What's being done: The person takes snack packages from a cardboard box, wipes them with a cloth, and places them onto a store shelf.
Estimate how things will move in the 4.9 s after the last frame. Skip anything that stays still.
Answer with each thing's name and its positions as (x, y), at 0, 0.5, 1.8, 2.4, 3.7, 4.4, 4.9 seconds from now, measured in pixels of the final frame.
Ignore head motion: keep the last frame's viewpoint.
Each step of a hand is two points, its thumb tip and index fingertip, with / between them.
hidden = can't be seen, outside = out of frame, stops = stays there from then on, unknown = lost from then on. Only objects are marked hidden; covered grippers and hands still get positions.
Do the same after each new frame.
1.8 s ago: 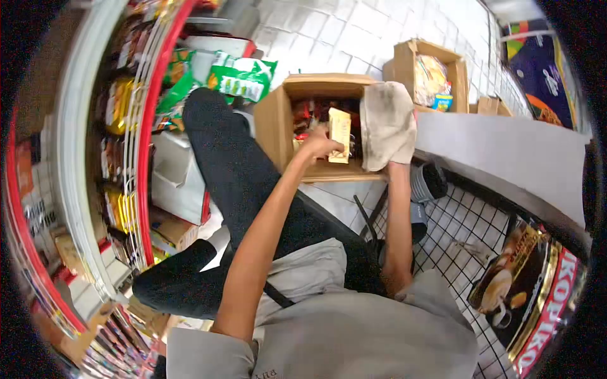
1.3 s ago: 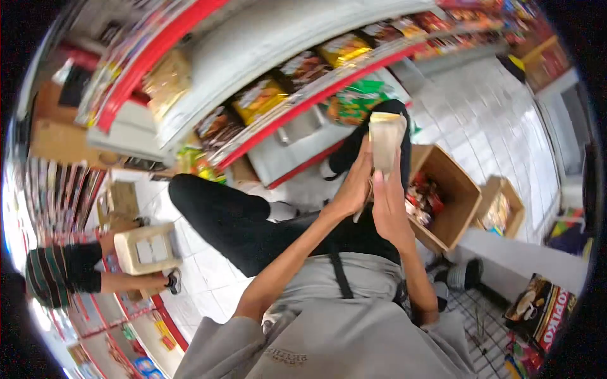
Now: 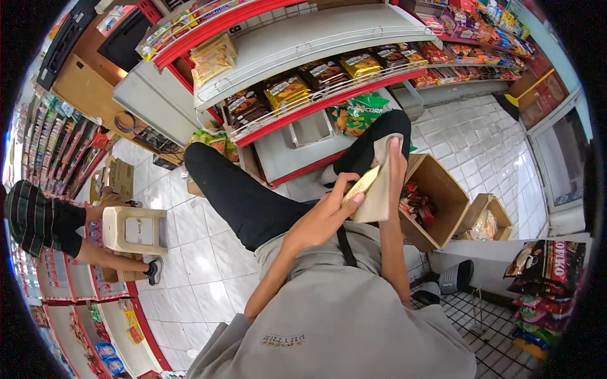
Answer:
beige cleaning cloth: (378, 189) (356, 168) (344, 178) (308, 136) (349, 107) (351, 116) (319, 138)
gold Twister snack pack: (361, 185) (349, 181) (336, 167) (296, 119) (325, 130) (329, 141) (307, 140)
left hand: (359, 194)/(358, 183) (351, 188)/(352, 178) (331, 174)/(339, 166) (297, 145)/(309, 133) (335, 134)/(331, 131) (327, 139)/(327, 139) (305, 136)/(305, 133)
right hand: (390, 146)/(379, 146) (376, 146)/(365, 147) (352, 151)/(352, 144) (313, 164)/(312, 139) (356, 106)/(349, 112) (355, 112)/(352, 121) (320, 141)/(315, 147)

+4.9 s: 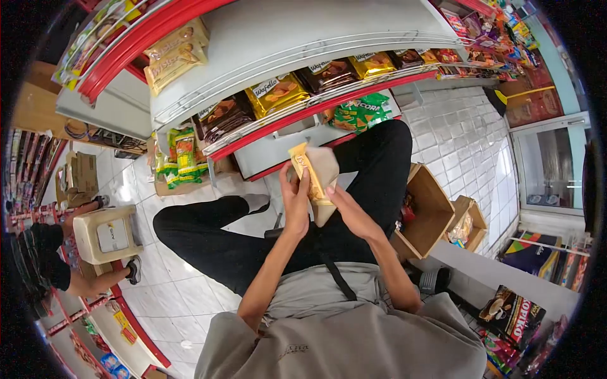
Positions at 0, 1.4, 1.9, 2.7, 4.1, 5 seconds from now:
beige cleaning cloth: (324, 175) (265, 213) (296, 195) (324, 191) (400, 188) (386, 187)
gold Twister snack pack: (307, 173) (217, 132) (177, 67) (180, 54) (178, 64) (178, 64)
left hand: (307, 173)/(303, 160) (228, 159)/(198, 115) (170, 77)/(163, 51) (176, 66)/(166, 38) (383, 189)/(370, 178) (374, 204)/(373, 184)
right hand: (328, 187)/(317, 182) (267, 190)/(253, 168) (309, 183)/(296, 170) (333, 180)/(325, 170) (430, 195)/(423, 182) (394, 213)/(396, 209)

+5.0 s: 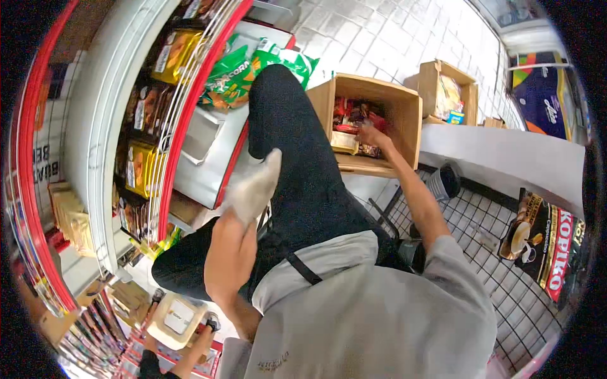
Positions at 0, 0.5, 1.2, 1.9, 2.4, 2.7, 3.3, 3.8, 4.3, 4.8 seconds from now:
beige cleaning cloth: (254, 189) (237, 210) (255, 191) (180, 219) (173, 214) (192, 219) (233, 221) (228, 204) (222, 198) (204, 193)
red Twister snack pack: (349, 129) (367, 111) (215, 226) (198, 203) (203, 226) (231, 231) (218, 241) (213, 219) (214, 218) (206, 213)
left hand: (248, 224)/(237, 200) (226, 214)/(223, 203) (222, 224)/(202, 204) (196, 215)/(201, 194) (186, 221)/(186, 200) (212, 215)/(214, 197) (201, 226)/(222, 213) (196, 206)/(216, 195) (197, 202)/(215, 200) (187, 203)/(202, 192)
right hand: (356, 137)/(356, 131) (370, 127)/(370, 118) (248, 193)/(243, 202) (199, 241)/(193, 221) (183, 231)/(171, 204) (190, 214)/(192, 195) (209, 206)/(216, 202) (197, 191)/(204, 188) (199, 189)/(205, 186) (191, 180)/(199, 185)

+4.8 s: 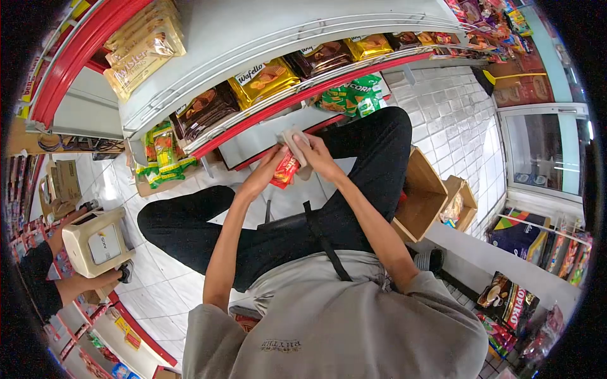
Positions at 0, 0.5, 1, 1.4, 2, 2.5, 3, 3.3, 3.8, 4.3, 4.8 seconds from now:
beige cleaning cloth: (298, 152) (306, 142) (337, 149) (348, 148) (339, 146) (335, 146) (341, 132) (296, 138) (302, 158) (289, 154) (292, 150)
red Twister snack pack: (285, 169) (288, 150) (286, 148) (289, 152) (291, 150) (294, 143) (286, 147) (293, 183) (285, 144) (280, 146) (280, 127)
left hand: (284, 146)/(291, 149) (280, 144)/(282, 138) (273, 139)/(280, 135) (283, 144)/(281, 135) (305, 160)/(284, 137) (316, 156)/(293, 132) (276, 140)/(285, 134) (288, 158)/(293, 150) (287, 155)/(292, 146) (277, 148)/(289, 143) (274, 128)/(280, 125)
right hand: (301, 132)/(293, 141) (319, 123)/(299, 123) (361, 118)/(358, 109) (367, 118)/(369, 107) (359, 117)/(345, 102) (354, 119)/(333, 106) (350, 129)/(332, 119) (290, 150)/(297, 126) (291, 172)/(296, 144) (291, 157)/(295, 134) (287, 147)/(291, 140)

